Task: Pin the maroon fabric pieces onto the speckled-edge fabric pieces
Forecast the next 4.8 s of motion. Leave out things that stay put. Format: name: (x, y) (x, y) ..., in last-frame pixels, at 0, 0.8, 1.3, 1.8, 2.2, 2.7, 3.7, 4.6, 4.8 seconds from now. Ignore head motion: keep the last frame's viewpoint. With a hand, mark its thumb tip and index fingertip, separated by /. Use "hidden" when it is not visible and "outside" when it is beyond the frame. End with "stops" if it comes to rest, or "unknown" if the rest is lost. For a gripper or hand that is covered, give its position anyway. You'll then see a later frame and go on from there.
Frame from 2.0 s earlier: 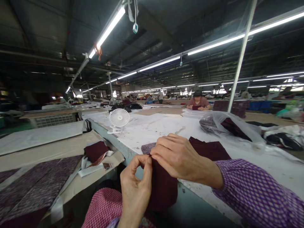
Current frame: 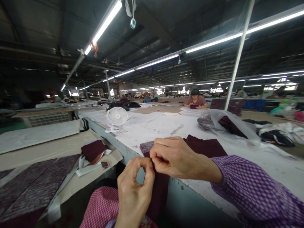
maroon fabric piece: (160, 191) (160, 190) (164, 194) (164, 195) (163, 190) (159, 187) (160, 184) (160, 185) (163, 188)
left hand: (150, 163)/(152, 170) (150, 163)/(153, 169) (150, 162)/(151, 169) (144, 160)/(144, 163) (148, 164)/(150, 168) (147, 161)/(147, 169) (148, 159)/(147, 164) (147, 159)/(147, 156) (151, 162)/(150, 155)
right hand: (157, 156)/(157, 161) (155, 157)/(157, 161) (156, 155)/(156, 161) (152, 158)/(151, 160) (155, 157)/(156, 162) (153, 150)/(154, 154) (155, 149)/(155, 154) (150, 156)/(152, 153) (151, 154)/(152, 156)

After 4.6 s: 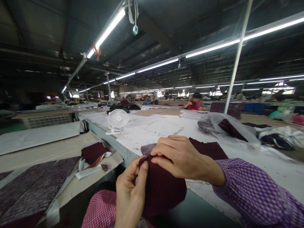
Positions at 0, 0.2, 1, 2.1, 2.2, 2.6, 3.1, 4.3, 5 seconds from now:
maroon fabric piece: (162, 187) (165, 191) (160, 191) (173, 172) (172, 171) (170, 168) (171, 170) (170, 171) (171, 173)
left hand: (150, 162)/(150, 158) (153, 164)/(152, 158) (147, 163)/(148, 166) (154, 163)/(157, 165) (155, 164)/(157, 165) (155, 162)/(155, 161) (156, 161)/(158, 163) (152, 163)/(154, 166) (149, 164)/(151, 164)
right hand: (153, 158)/(154, 156) (154, 157)/(155, 159) (154, 158)/(155, 156) (166, 155)/(163, 157) (166, 156)/(164, 158) (164, 153)/(160, 153) (166, 160)/(162, 160) (167, 161)/(159, 163) (169, 160)/(156, 164)

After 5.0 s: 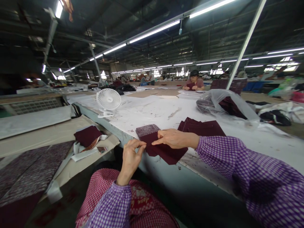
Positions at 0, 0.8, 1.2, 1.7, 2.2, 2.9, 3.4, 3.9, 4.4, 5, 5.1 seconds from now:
maroon fabric piece: (167, 153) (167, 150) (169, 149) (202, 130) (202, 132) (201, 133) (203, 131) (203, 128) stops
maroon fabric piece: hidden hidden hidden hidden hidden hidden hidden hidden (164, 137) (164, 121) (175, 111)
left hand: (145, 145)/(146, 145) (139, 143)/(143, 141) (149, 148)/(149, 141) (155, 150)/(157, 149) (150, 142)/(152, 148) (150, 141)/(152, 145) (150, 142)/(152, 146) (151, 141)/(154, 145) (153, 138)/(154, 141) (157, 144)/(157, 146) (157, 143)/(157, 146)
right hand: (165, 140)/(152, 144) (161, 144)/(147, 139) (163, 145)/(161, 141) (197, 120)/(194, 122) (190, 118)/(187, 116) (195, 120)/(190, 114) (201, 125)/(200, 122) (171, 127)/(165, 122) (161, 132)/(163, 134) (168, 118)/(171, 120) (175, 109)/(178, 113)

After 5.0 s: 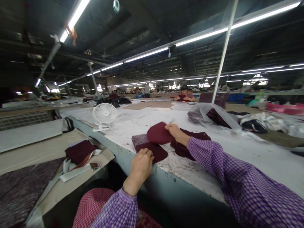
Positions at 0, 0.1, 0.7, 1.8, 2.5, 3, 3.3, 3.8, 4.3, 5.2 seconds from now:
maroon fabric piece: (159, 134) (168, 124) (154, 168) (160, 165) (161, 165) (161, 164) (162, 164) (158, 163) (156, 164) (155, 164)
left hand: (152, 157)/(153, 159) (153, 156)/(153, 158) (145, 155)/(140, 145) (154, 149)/(157, 150) (153, 150)/(158, 149) (153, 151)/(158, 152) (153, 151)/(158, 151) (147, 153)/(150, 154) (144, 154)/(146, 155) (137, 157)/(139, 157)
right hand: (162, 130)/(165, 132) (168, 121)/(171, 125) (153, 149)/(148, 136) (165, 145)/(161, 146) (164, 147)/(161, 148) (164, 149)/(163, 149) (163, 148)/(159, 151) (164, 149)/(158, 153) (160, 150)/(148, 153) (158, 148)/(143, 155)

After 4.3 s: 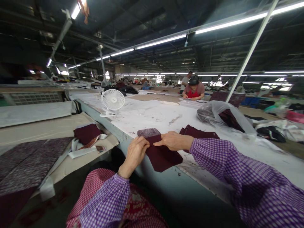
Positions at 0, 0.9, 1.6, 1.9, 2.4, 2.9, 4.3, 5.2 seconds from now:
maroon fabric piece: (162, 155) (163, 155) (169, 153) (195, 141) (202, 136) stops
maroon fabric piece: hidden hidden hidden hidden hidden hidden (156, 155) (164, 158)
left hand: (149, 144)/(150, 145) (142, 145)/(144, 146) (147, 143)/(141, 142) (150, 146)/(147, 144) (154, 146)/(151, 144) (147, 146)/(146, 142) (152, 134)/(153, 133) (158, 143)/(163, 142)
right hand: (166, 142)/(153, 144) (164, 141)/(148, 145) (163, 144)/(164, 142) (189, 127)/(186, 127) (174, 143)/(171, 140) (160, 167)/(157, 153) (163, 155)/(167, 157) (169, 145)/(162, 138)

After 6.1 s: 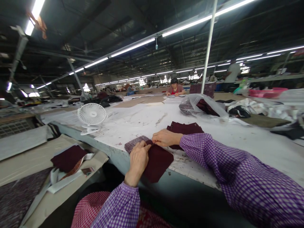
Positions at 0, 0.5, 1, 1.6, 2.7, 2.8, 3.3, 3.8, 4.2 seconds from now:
left hand: (148, 147)/(152, 148) (147, 149)/(152, 149) (140, 154)/(144, 153) (140, 154)/(143, 153) (132, 154)/(133, 162) (132, 155)/(133, 164) (135, 157)/(134, 158) (141, 155)/(138, 154) (139, 157)/(137, 157)
right hand: (156, 143)/(155, 144) (157, 140)/(154, 142) (157, 145)/(152, 148) (157, 147)/(144, 151) (155, 146)/(139, 155) (154, 147)/(139, 154) (153, 148)/(139, 147) (153, 148)/(152, 147) (150, 147)/(151, 145)

